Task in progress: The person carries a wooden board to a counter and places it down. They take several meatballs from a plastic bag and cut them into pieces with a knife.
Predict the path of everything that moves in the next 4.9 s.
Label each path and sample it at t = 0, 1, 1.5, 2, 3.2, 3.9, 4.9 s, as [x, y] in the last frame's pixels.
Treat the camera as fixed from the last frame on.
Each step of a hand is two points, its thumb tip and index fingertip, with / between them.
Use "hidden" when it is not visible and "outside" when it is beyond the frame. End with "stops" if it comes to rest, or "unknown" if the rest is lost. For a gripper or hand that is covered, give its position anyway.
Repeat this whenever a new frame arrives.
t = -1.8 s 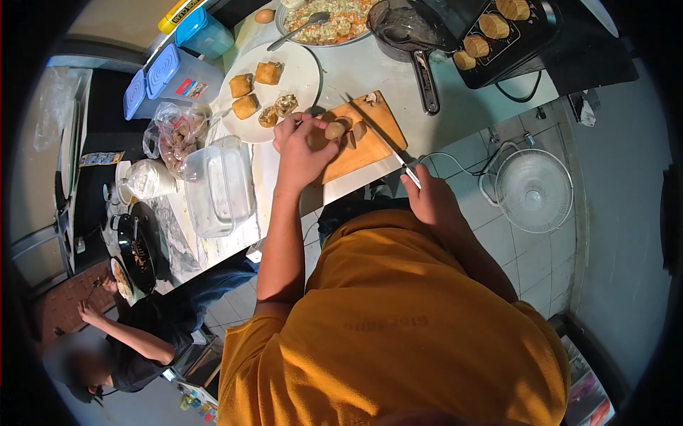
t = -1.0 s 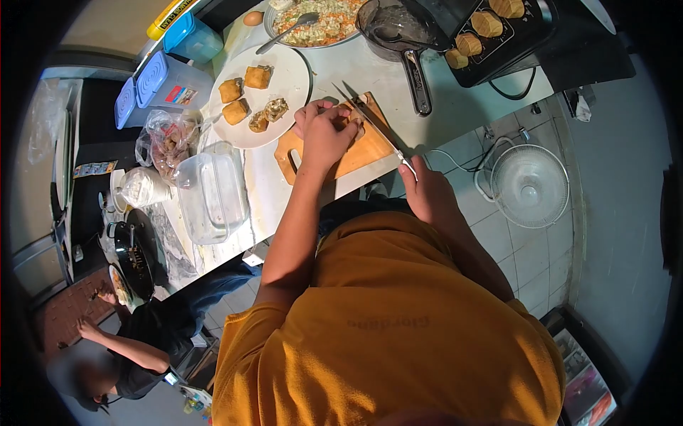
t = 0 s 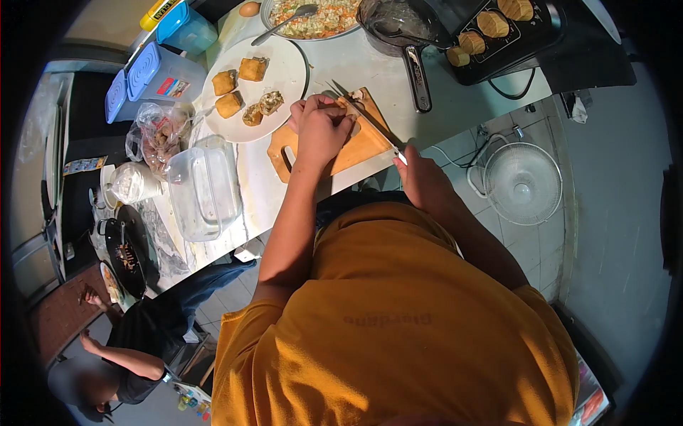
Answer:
kitchen knife: [381, 134] [393, 132] [399, 127] [389, 137] [384, 139] [391, 138] [390, 142]
left hand: [353, 120]/[344, 111] [349, 125]/[340, 111] [363, 117]/[351, 106] [365, 124]/[353, 116] [358, 124]/[353, 121] [336, 128]/[332, 116] [345, 125]/[337, 118]
right hand: [396, 161]/[410, 161] [407, 164]/[420, 164] [414, 160]/[422, 162] [406, 171]/[419, 172] [402, 170]/[415, 167] [404, 172]/[418, 171] [407, 175]/[415, 179]

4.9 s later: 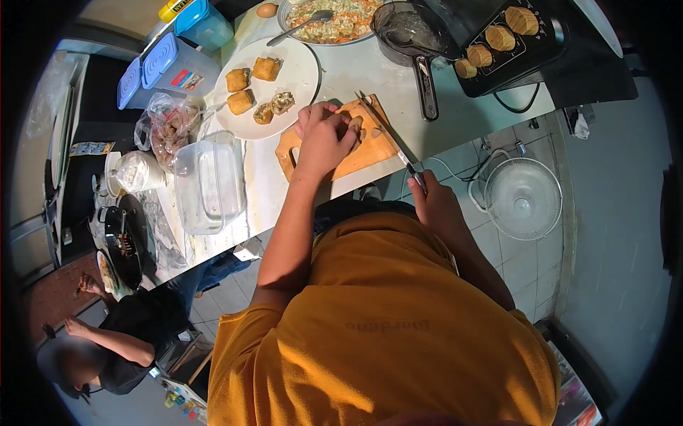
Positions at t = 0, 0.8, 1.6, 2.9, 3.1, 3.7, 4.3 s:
kitchen knife: [397, 148] [397, 142] [390, 140] [405, 136] [403, 118] [398, 134] [384, 141]
brown meatball piece: hidden hidden hidden hidden hidden [333, 130] [317, 140]
left hand: [354, 129]/[346, 122] [356, 121]/[347, 114] [351, 123]/[349, 118] [350, 127]/[341, 122] [333, 127]/[329, 117] [328, 141]/[325, 128] [317, 141]/[304, 137]
right hand: [412, 181]/[419, 186] [411, 172]/[420, 174] [406, 169]/[419, 168] [421, 165]/[432, 160] [419, 150]/[430, 144] [423, 163]/[431, 157] [412, 164]/[423, 161]

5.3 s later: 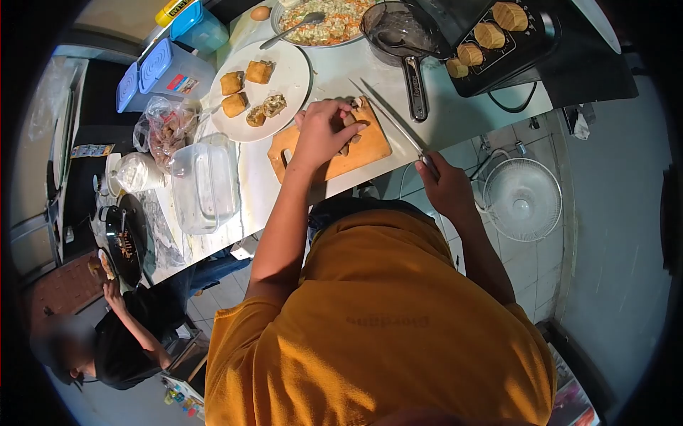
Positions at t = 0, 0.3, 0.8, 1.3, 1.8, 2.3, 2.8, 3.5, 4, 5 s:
kitchen knife: [401, 132] [389, 143] [378, 141] [374, 140] [375, 140] [376, 143] [376, 142] [387, 146] [394, 140] [376, 152]
brown meatball piece: [349, 119] [344, 120] [339, 123] [340, 121] [340, 122] [342, 122] [345, 124] [338, 131] [338, 131] hidden
left hand: [359, 128]/[349, 113] [341, 127]/[332, 119] [341, 126]/[333, 125] [340, 127]/[332, 125] [342, 127]/[332, 126] [344, 127]/[332, 126] [344, 129]/[334, 129] [314, 121]/[313, 115] [326, 120]/[324, 106] [293, 122]/[293, 117]
right hand: [420, 164]/[426, 163] [408, 170]/[414, 173] [404, 167]/[411, 172] [401, 169]/[411, 172] [397, 167]/[410, 168] [394, 168]/[407, 167] [394, 170]/[407, 168] [407, 180]/[418, 177] [413, 174]/[421, 175] [397, 179]/[409, 179]

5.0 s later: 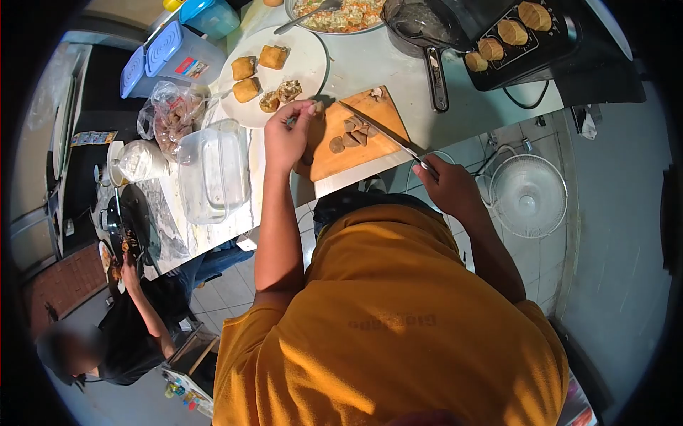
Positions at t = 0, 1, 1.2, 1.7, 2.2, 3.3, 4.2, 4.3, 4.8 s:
kitchen knife: [395, 142] [413, 130] [416, 128] [412, 136] [403, 145] [403, 133] stops
brown meatball piece: [337, 145] hidden hidden hidden [326, 108] [371, 114] stops
left hand: [311, 107]/[310, 103] [350, 153]/[347, 134] [358, 151]/[355, 134] [359, 147]/[355, 137] [319, 115]/[315, 104] [368, 123]/[358, 114] stops
right hand: [417, 170]/[427, 170] [431, 157]/[437, 158] [431, 155]/[436, 157] [427, 162]/[432, 166] [422, 171]/[427, 173] [431, 164]/[430, 170] [419, 168]/[429, 173] stops

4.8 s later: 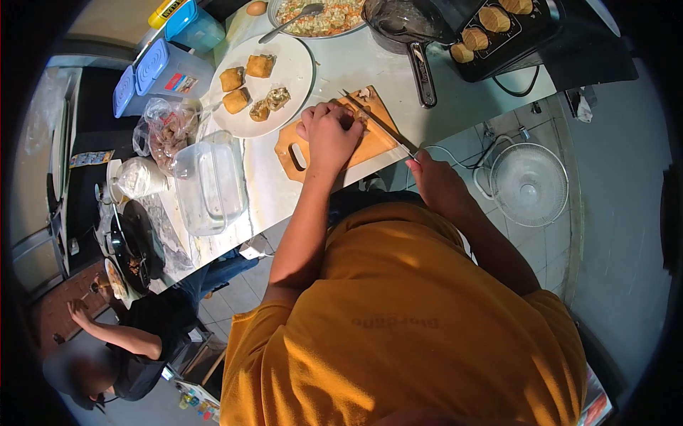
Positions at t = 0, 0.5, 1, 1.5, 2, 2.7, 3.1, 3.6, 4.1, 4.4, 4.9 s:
kitchen knife: [390, 134] [386, 132] [400, 125] [386, 138] [392, 133] [401, 128] [391, 132] [390, 131] [392, 133] [392, 132] [385, 137]
brown meatball piece: hidden hidden hidden hidden [326, 136] [356, 108] [351, 112] [351, 112] [353, 113] [352, 114] [344, 117]
left hand: [360, 124]/[349, 117] [360, 127]/[349, 119] [338, 123]/[331, 117] [322, 145]/[317, 129] [318, 134]/[316, 120] [357, 115]/[349, 106] [351, 116]/[347, 110] [349, 116]/[346, 109] [350, 116]/[347, 111] [348, 117]/[346, 111] [339, 125]/[334, 119]

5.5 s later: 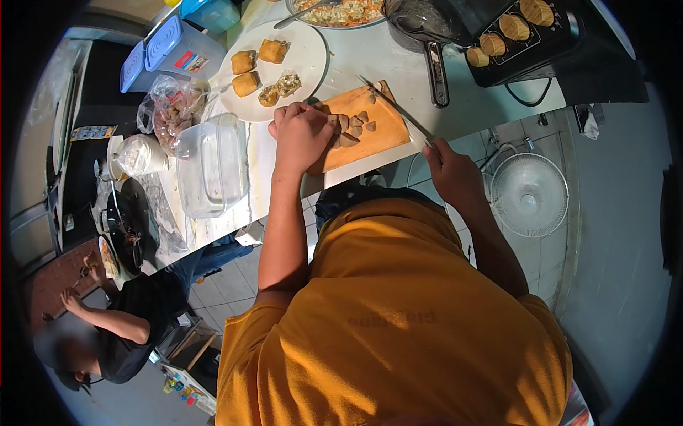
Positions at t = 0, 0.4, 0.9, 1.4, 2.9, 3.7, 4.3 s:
kitchen knife: [408, 120] [394, 132] [400, 127] [409, 121] [398, 126] [392, 131] [391, 129]
brown meatball piece: hidden hidden [332, 141] [331, 144] [336, 97] [357, 99] [359, 101]
left hand: [330, 126]/[323, 118] [334, 149]/[326, 130] [330, 153]/[324, 137] [326, 156]/[320, 139] [342, 102]/[330, 98] [360, 93]/[339, 100] [361, 94]/[338, 97]
right hand: [427, 150]/[435, 150] [417, 156]/[425, 155] [422, 152]/[430, 152] [430, 150]/[436, 153] [425, 152]/[427, 159] [411, 160]/[421, 162] [410, 155]/[421, 162]

